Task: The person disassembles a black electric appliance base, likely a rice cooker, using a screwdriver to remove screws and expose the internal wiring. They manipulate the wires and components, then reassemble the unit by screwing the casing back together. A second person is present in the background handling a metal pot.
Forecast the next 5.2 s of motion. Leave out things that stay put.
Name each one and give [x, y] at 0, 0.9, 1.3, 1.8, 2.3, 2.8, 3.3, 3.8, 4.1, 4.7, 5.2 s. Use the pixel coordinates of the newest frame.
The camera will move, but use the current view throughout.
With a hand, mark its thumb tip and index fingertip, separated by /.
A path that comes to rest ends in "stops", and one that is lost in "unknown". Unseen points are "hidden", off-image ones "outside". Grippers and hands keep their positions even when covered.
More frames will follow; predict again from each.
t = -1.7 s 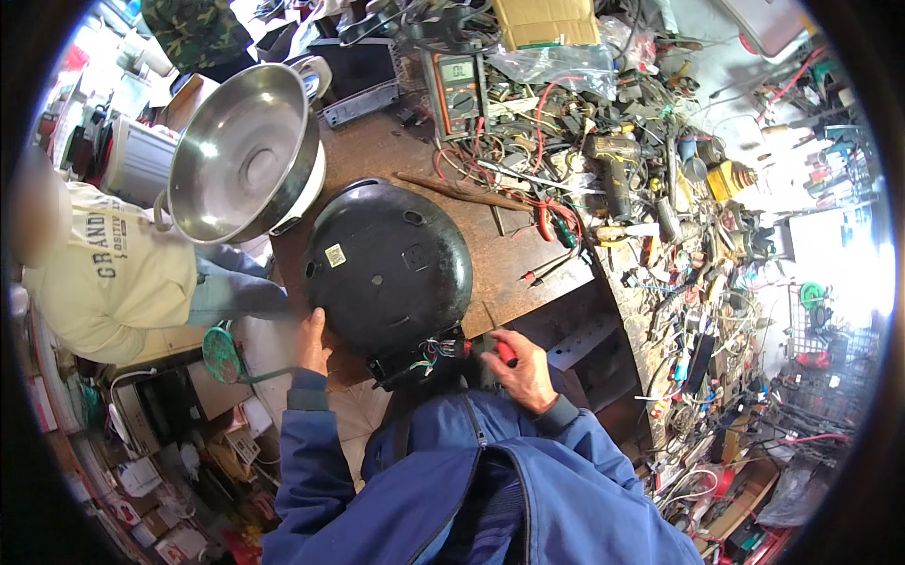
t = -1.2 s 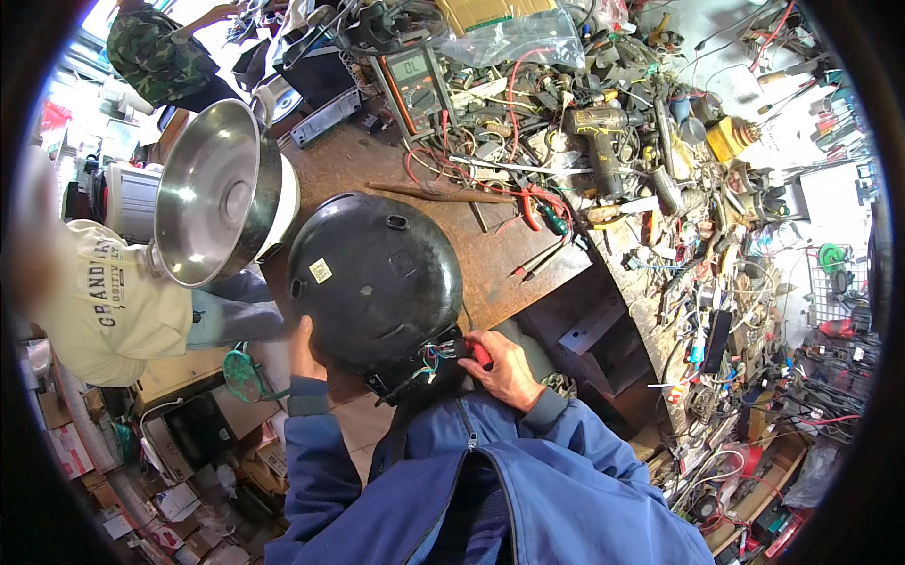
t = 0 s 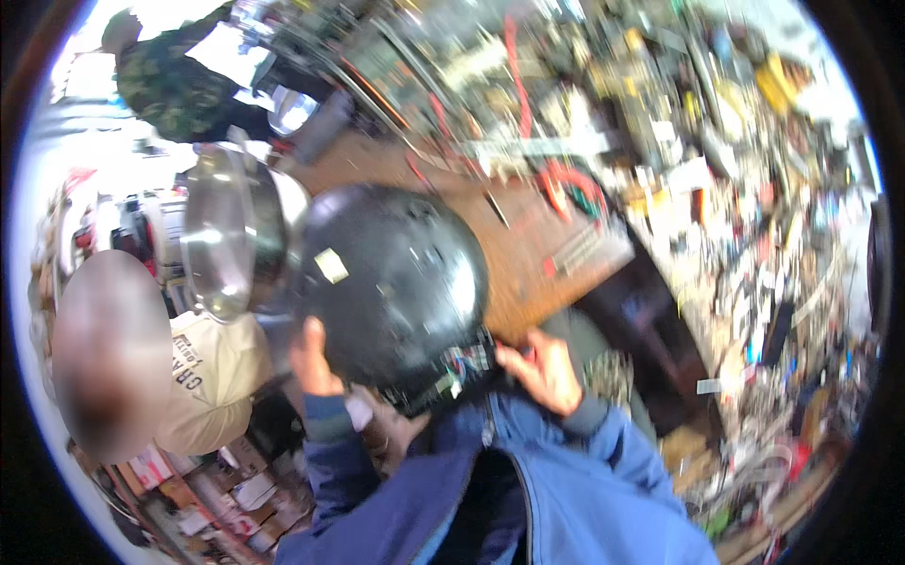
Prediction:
black round electric cooker base: [392, 294] [403, 283] [403, 287] [402, 293] [403, 294] [402, 294] [404, 291] [403, 293] [405, 292] stops
left hand: [312, 322]/[317, 311] [355, 315]/[359, 311] [352, 316]/[354, 305] [343, 320]/[355, 307] [342, 323]/[356, 308] [341, 324]/[355, 308] [344, 323]/[356, 309] [345, 320]/[356, 308] [350, 322]/[357, 308] [358, 318]/[367, 306] [356, 318]/[365, 306]
right hand: [500, 353]/[515, 348] [499, 345]/[500, 342] [495, 345]/[501, 341] [493, 358]/[498, 346] [494, 357]/[496, 347] [495, 358]/[498, 344] [496, 355]/[497, 341] [496, 356]/[497, 341] [498, 358]/[503, 344] [505, 350]/[506, 340] [507, 348]/[506, 335]

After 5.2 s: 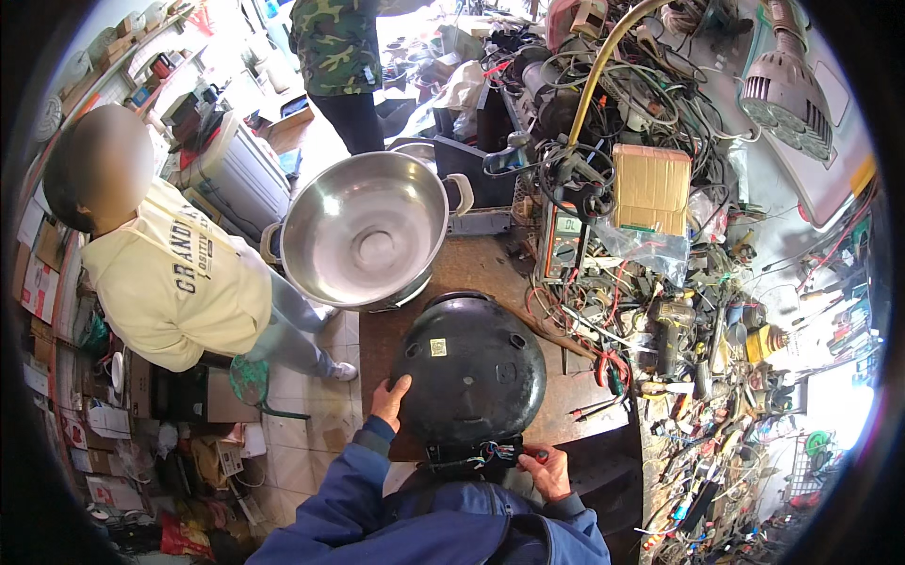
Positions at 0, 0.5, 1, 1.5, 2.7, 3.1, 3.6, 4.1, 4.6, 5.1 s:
black round electric cooker base: [467, 379] [467, 379] [470, 378] [470, 378] [465, 383] [465, 386] [465, 381] [476, 377] [483, 369] [492, 365]
left hand: [407, 377]/[403, 372] [406, 378]/[404, 373] [408, 378]/[404, 372] [409, 376]/[406, 372] [396, 377]/[398, 371] [392, 378]/[401, 373] [399, 378]/[395, 372] [438, 395]/[408, 379] [453, 385]/[420, 365] [474, 382]/[442, 356]

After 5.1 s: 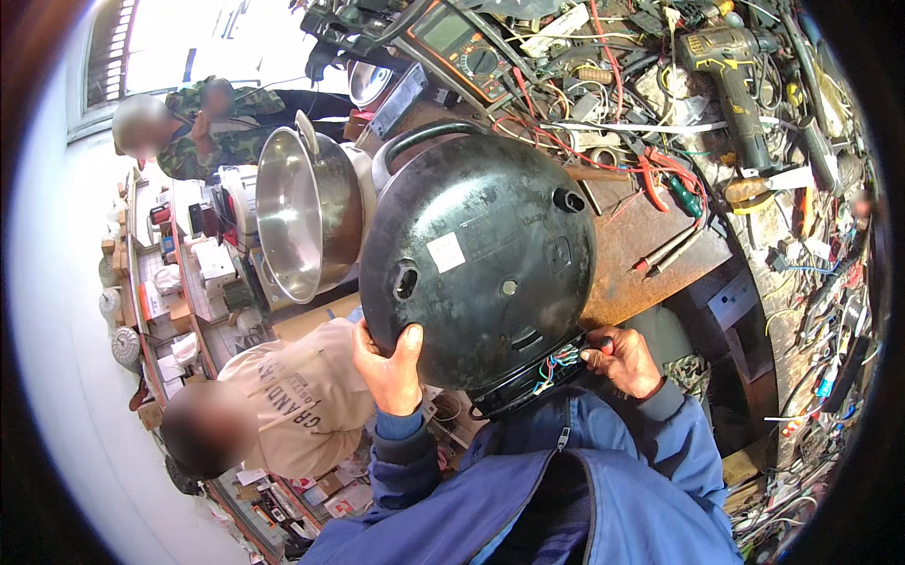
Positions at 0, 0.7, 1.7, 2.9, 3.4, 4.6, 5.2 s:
black round electric cooker base: [477, 266] [477, 262] [505, 268] [514, 261] [510, 258] [496, 255] [496, 252]
red-handled screwdriver: [604, 346] [596, 346] [625, 327] [656, 184] hidden hidden hidden
long brown tapered stick: [597, 174] [597, 174] [597, 174] [583, 171] [792, 97] hidden hidden
left hand: [414, 328]/[384, 307] [399, 318]/[378, 300] [432, 312]/[439, 299] [441, 312]/[448, 291] [445, 299]/[446, 290] [428, 251]/[445, 249] [434, 235]/[446, 234]
right hand: [584, 356]/[587, 343] [581, 356]/[586, 342] [606, 332]/[613, 317] [649, 204]/[653, 177] [864, 185]/[857, 165] unknown

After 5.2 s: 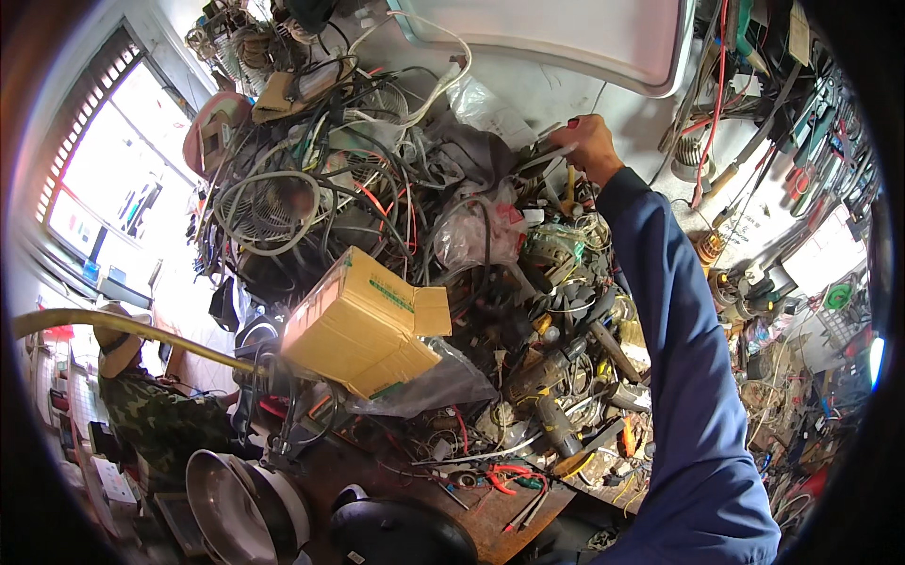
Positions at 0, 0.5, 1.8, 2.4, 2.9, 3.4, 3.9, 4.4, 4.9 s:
black round electric cooker base: [400, 533] [401, 531] [407, 544] [414, 542] [402, 558] stops
red-handled screwdriver: [570, 124] [620, 96] [552, 425] [487, 506] [490, 544] [477, 537] [609, 505] [672, 416] [672, 416]
long brown tapered stick: [537, 147] [566, 130] hidden hidden hidden hidden hidden hidden hidden
green-handled screwdriver: [526, 482] [526, 482] [526, 482] [526, 482] [526, 482] [526, 482] [526, 482] [526, 482] [543, 500]
left hand: [348, 530]/[356, 525] [351, 521]/[356, 517] outside/[356, 564] outside/[362, 558] outside/[347, 564] outside/[340, 564] stops
right hand: [551, 136]/[564, 145] [595, 105]/[607, 112] [515, 444]/[520, 448] [471, 522]/[480, 514] [469, 554]/[480, 544] [458, 548]/[467, 535] [618, 489]/[608, 501] [564, 489]/[570, 481] [549, 502]/[558, 493]

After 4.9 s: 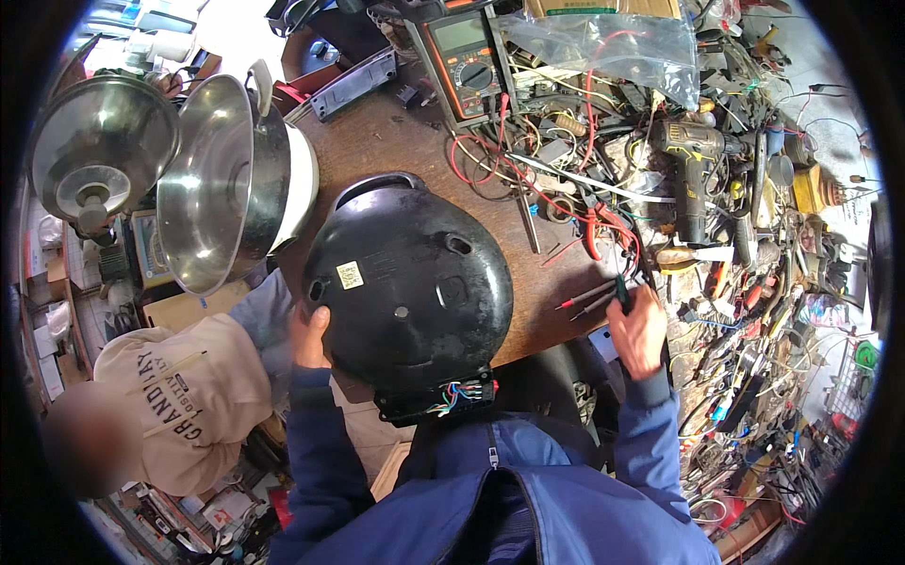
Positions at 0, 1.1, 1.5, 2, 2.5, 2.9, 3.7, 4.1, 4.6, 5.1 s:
green-handled screwdriver: [622, 292] [611, 308] [599, 306] [624, 321] [563, 314] [548, 311] [551, 313] [551, 309] [549, 292] [550, 297]
left hand: [322, 308]/[320, 287] [331, 329]/[294, 287] [327, 329]/[295, 286] [314, 302]/[313, 281] [328, 298]/[319, 278] [339, 312]/[330, 292] [336, 318]/[326, 298] [339, 323]/[324, 300] [338, 323]/[322, 303] [338, 314]/[337, 296]
right hand: [618, 301]/[630, 297] [594, 327]/[607, 303] [583, 323]/[596, 300] [612, 325]/[617, 319] [542, 311]/[540, 319] [531, 307]/[527, 299] [536, 310]/[533, 309] [535, 307]/[532, 306] [533, 291]/[525, 288] [535, 292]/[526, 288]

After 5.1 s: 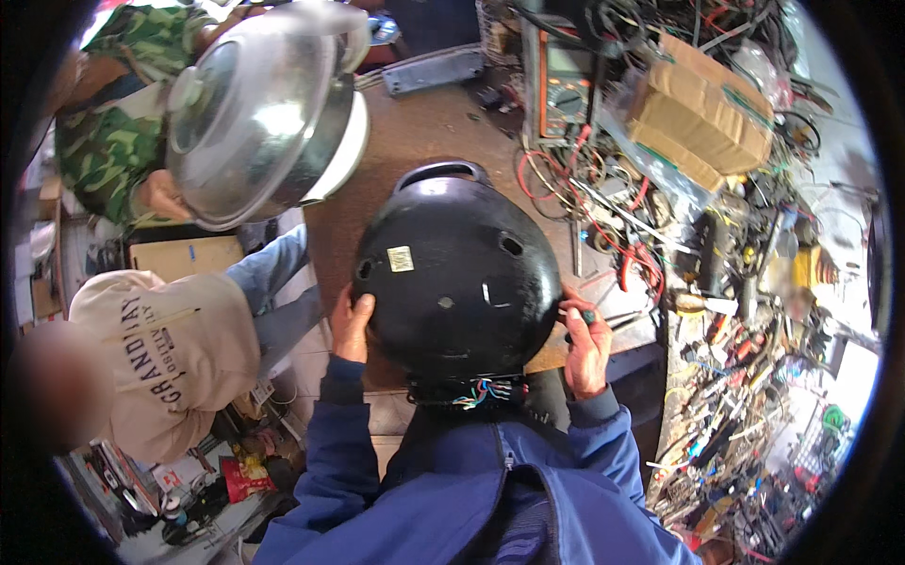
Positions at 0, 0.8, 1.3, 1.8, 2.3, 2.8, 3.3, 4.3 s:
black round electric cooker base: [455, 285] [465, 284] [472, 280] [476, 280] [467, 282] [461, 283] [469, 281] [451, 300]
green-handled screwdriver: [587, 316] [583, 294] hidden hidden hidden [578, 302] [576, 307] [572, 319]
left hand: [366, 297]/[363, 278] [388, 288]/[371, 262] [396, 284]/[377, 257] [397, 286]/[381, 255] [391, 286]/[375, 257] [383, 287]/[373, 263] [387, 286]/[376, 267] [365, 281]/[364, 261]
right hand: [572, 310]/[562, 305] [571, 294]/[568, 277] [573, 302]/[562, 293] [578, 305]/[569, 298] [569, 314]/[563, 298] [571, 298]/[560, 289] [576, 278]/[570, 270] [558, 318]/[543, 311]

